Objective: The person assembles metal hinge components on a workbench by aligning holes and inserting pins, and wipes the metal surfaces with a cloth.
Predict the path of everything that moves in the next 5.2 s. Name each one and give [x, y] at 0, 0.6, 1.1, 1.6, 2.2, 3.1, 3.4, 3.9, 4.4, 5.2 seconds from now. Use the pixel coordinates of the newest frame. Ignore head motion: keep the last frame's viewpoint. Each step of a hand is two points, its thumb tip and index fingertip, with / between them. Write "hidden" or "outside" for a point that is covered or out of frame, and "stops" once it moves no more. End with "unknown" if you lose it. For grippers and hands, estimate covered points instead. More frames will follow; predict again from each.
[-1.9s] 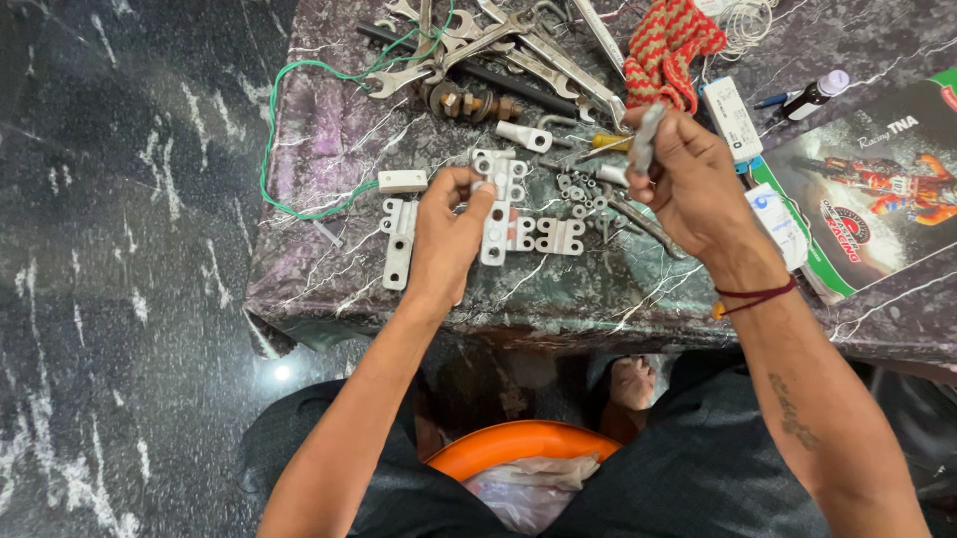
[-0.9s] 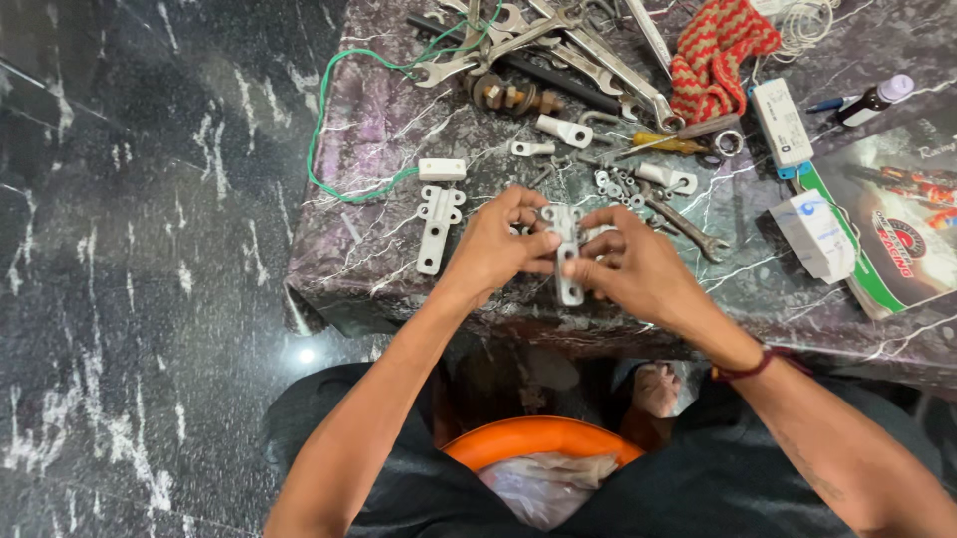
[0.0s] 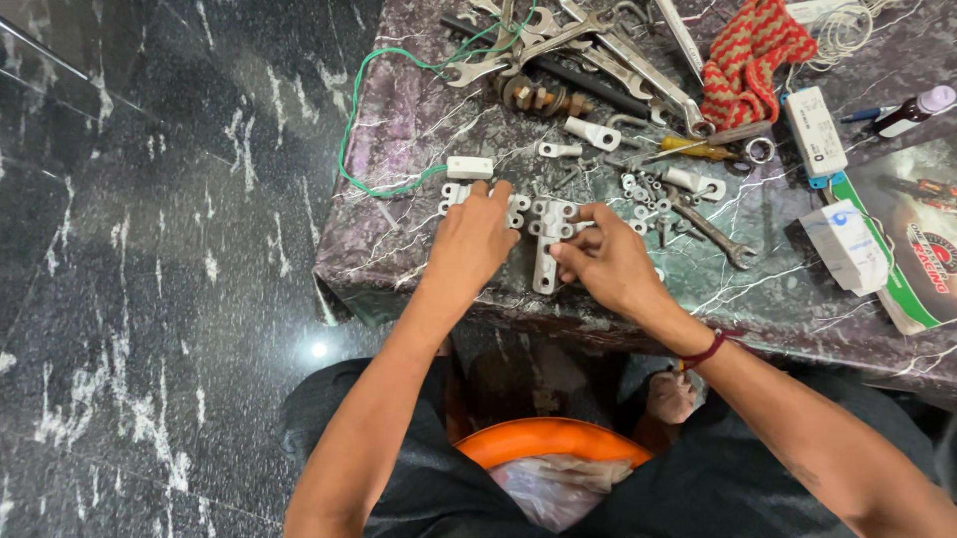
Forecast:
red and beige zigzag cloth: [752, 63] [752, 63] [752, 63] [752, 63] [813, 38] [627, 186] [639, 162] [712, 111] [648, 129] [616, 160]
long silver hinge plate: [549, 242] [528, 246] [549, 247] [549, 247] [549, 247] hidden hidden [617, 190] [615, 204] [602, 217]
long silver hinge plate: [510, 215] [491, 236] [490, 233] [532, 235] stops
left hand: [514, 235]/[502, 198] [512, 234]/[499, 214] [503, 213]/[506, 190] [537, 196]/[560, 187] [530, 160]/[528, 161] [582, 239]/[586, 163] [576, 213]/[573, 153] [586, 219]/[600, 159] [580, 216]/[601, 165] [551, 176]/[576, 148]
right hand: [554, 247]/[570, 223] [553, 245]/[549, 220] [577, 236]/[579, 204] [576, 251]/[573, 226] [877, 39]/[868, 58] [586, 247]/[600, 227] [622, 231]/[610, 209] [680, 159]/[674, 148] [660, 157]/[658, 148] [619, 207]/[611, 188]

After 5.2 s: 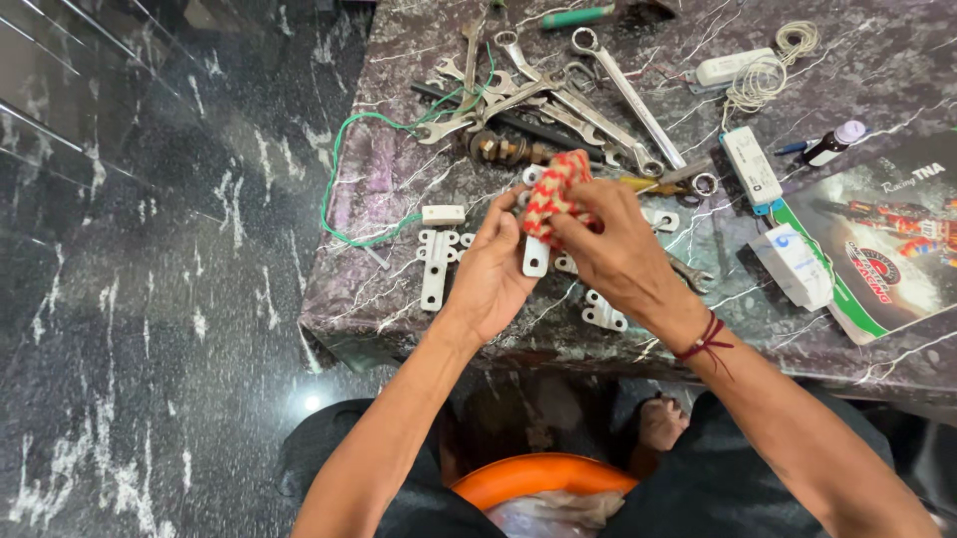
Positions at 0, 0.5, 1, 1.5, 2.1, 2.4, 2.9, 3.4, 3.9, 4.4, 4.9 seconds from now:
red and beige zigzag cloth: [555, 194] [541, 231] [656, 187] [666, 184] [629, 178] [576, 210] [563, 216] [573, 227] [611, 215] [557, 272] [637, 200]
long silver hinge plate: [537, 242] [492, 195] [523, 268] [516, 283] stops
long silver hinge plate: [465, 247] [465, 247] [465, 247] [484, 256] [476, 251] [509, 237] [516, 271] [525, 281] [524, 238] [523, 197] [471, 200]
left hand: [505, 213]/[526, 187] [477, 191]/[486, 164] [517, 259]/[511, 248] [489, 244]/[479, 256] [493, 267]/[480, 261] [509, 241]/[519, 232] [525, 241]/[548, 225] [539, 249]/[560, 224] [540, 243]/[553, 205] [488, 208]/[502, 176] [460, 208]/[472, 190]
right hand: [566, 236]/[556, 220] [553, 265]/[541, 267] [705, 155]/[693, 145] [745, 127]/[727, 149] [620, 192]/[644, 154] [564, 249]/[580, 210] [586, 238]/[576, 203] [562, 235]/[569, 195] [567, 250]/[570, 193] [514, 291]/[501, 255] [647, 208]/[638, 174]

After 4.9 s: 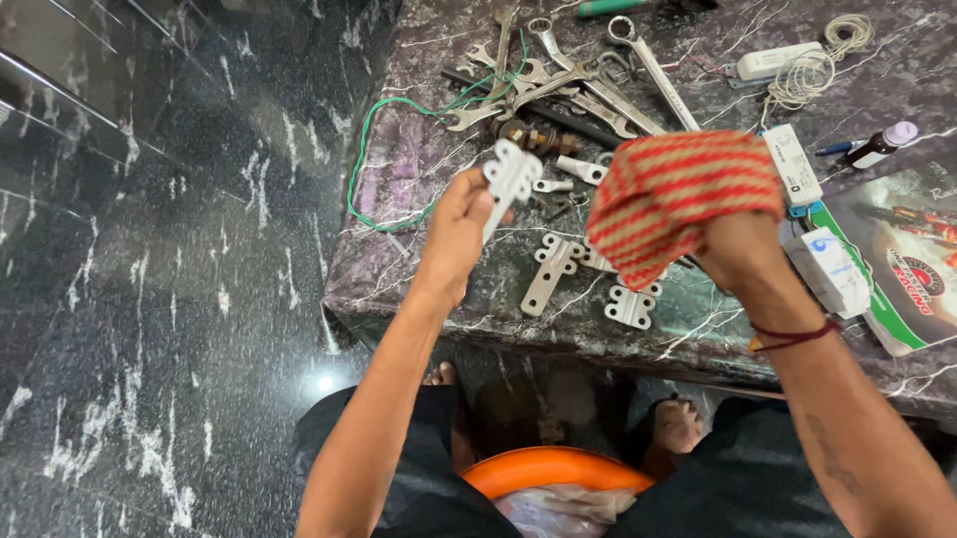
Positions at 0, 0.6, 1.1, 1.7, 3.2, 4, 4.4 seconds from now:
red and beige zigzag cloth: [676, 194] [736, 161] [731, 163] [691, 175] [612, 214] [625, 189] [632, 208]
long silver hinge plate: [505, 187] [509, 245] [502, 252] stops
long silver hinge plate: [463, 245] [463, 245] [437, 255] [457, 230] hidden [612, 229] [592, 186]
left hand: [489, 195]/[502, 177] [505, 252]/[490, 234] [460, 250]/[437, 247] [480, 244]/[453, 222] [573, 249]/[582, 190] [575, 234]/[589, 217] [544, 211]/[550, 180]
right hand: [682, 203]/[676, 168] [786, 133]/[772, 115] [776, 132]/[744, 110] [707, 166]/[722, 135] [581, 220]/[573, 184] [620, 213]/[617, 199] [667, 175]/[638, 168]

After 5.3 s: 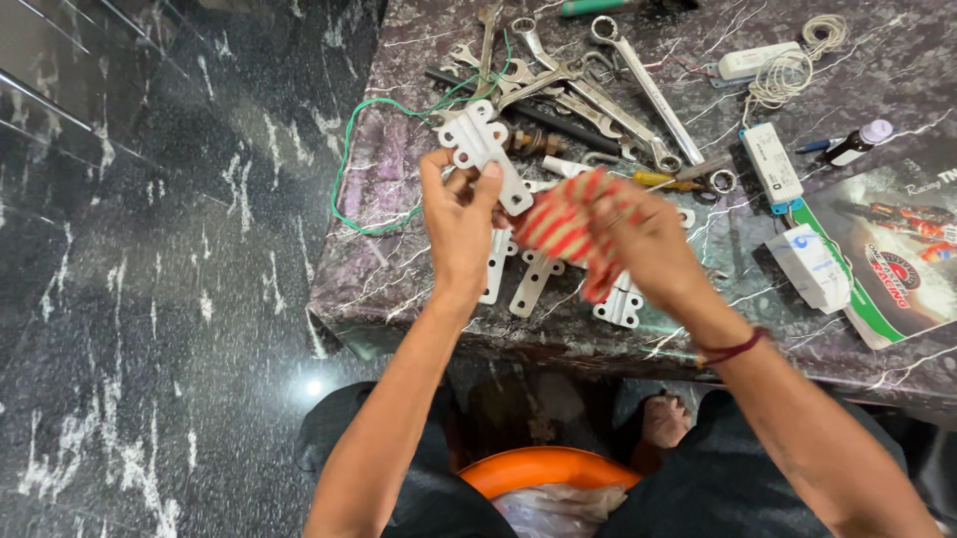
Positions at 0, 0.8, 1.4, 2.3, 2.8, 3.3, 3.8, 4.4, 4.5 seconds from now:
red and beige zigzag cloth: [576, 224] [704, 142] [711, 147] stops
long silver hinge plate: [486, 154] [503, 210] [527, 255] [473, 215] [492, 266] [487, 268] [496, 269] stops
small four-hole silver plate: [585, 249] [585, 249] [569, 240] [564, 239] hidden hidden hidden hidden [579, 233]
left hand: [495, 168]/[469, 154] [494, 210]/[486, 194] [520, 250]/[515, 236] [470, 211]/[466, 196] [497, 261]/[487, 241] [458, 262]/[456, 249] [461, 250]/[457, 254] [510, 206]/[514, 189] [508, 205]/[512, 187]
right hand: [600, 202]/[580, 201] [708, 150]/[698, 151] [574, 257]/[578, 214] [563, 260]/[578, 240] [526, 286]/[530, 233] [528, 285]/[525, 238] [554, 270]/[547, 230] [557, 200]/[554, 192] [570, 185]/[566, 177]

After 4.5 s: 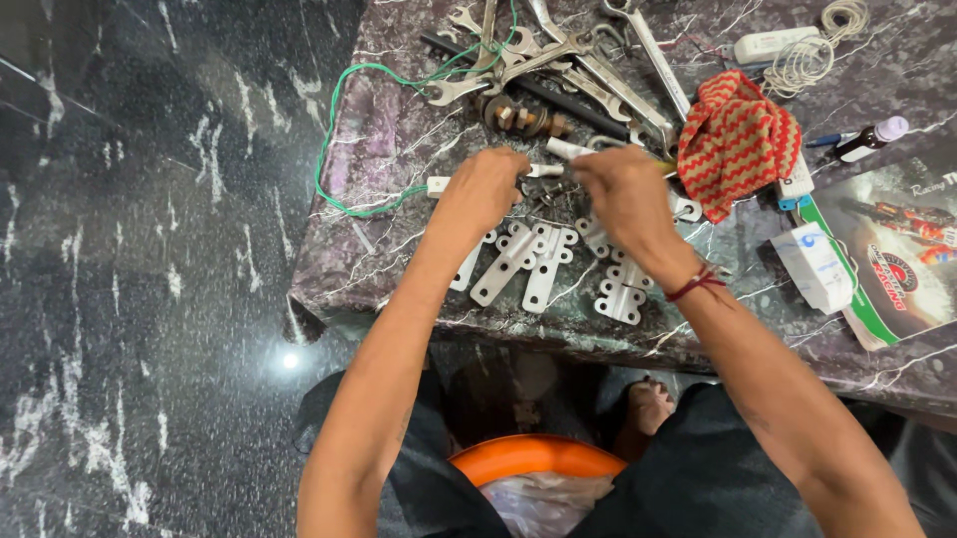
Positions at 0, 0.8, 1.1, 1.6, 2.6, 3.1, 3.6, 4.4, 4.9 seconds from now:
left hand: [514, 194]/[520, 174] [544, 166]/[543, 166] [560, 195]/[557, 187] [597, 274]/[606, 234] [558, 227]/[563, 218] [505, 189]/[518, 177] [510, 184]/[518, 178] [544, 193]/[555, 168] [583, 212]/[584, 193]
right hand: [583, 176]/[579, 167] [606, 203]/[606, 193] [653, 199]/[651, 188] [650, 251]/[654, 246] [611, 256]/[630, 247] [604, 209]/[608, 206] [741, 151]/[761, 151] [674, 164]/[683, 151] [616, 192]/[603, 186]

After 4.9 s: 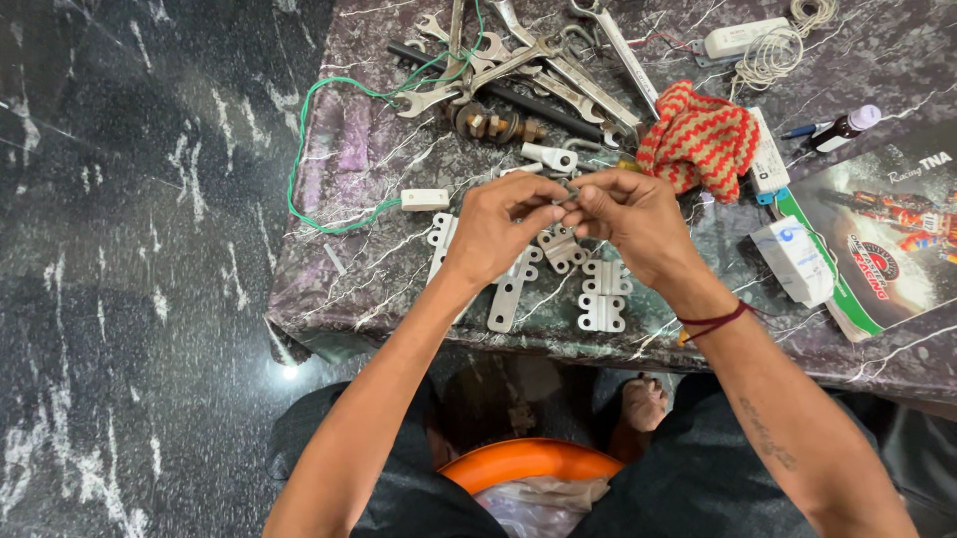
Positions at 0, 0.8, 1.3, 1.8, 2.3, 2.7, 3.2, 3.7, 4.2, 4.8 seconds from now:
red and beige zigzag cloth: [700, 140] [690, 133] [657, 136] [590, 165] [595, 194] [584, 158] [580, 198] [593, 200] [579, 184] [598, 169]
small metal screw: [568, 202] [557, 189] [548, 182] [550, 183] hidden hidden hidden [582, 190] hidden hidden
left hand: [556, 212]/[556, 194] [544, 198]/[558, 183] [549, 196]/[560, 180] [556, 206]/[570, 182] [570, 199]/[572, 185] [570, 200]/[563, 186] [577, 205]/[578, 183] [580, 193]/[588, 183] [570, 194]/[572, 193] [577, 209]/[576, 200]
right hand: [589, 191]/[575, 186] [682, 180]/[710, 138] [697, 131]/[712, 123] [581, 195]/[601, 181] [607, 183]/[609, 165] [593, 186]/[610, 172] [617, 170]/[600, 184] [610, 189]/[599, 188] [593, 184]/[605, 167] [578, 194]/[602, 145]

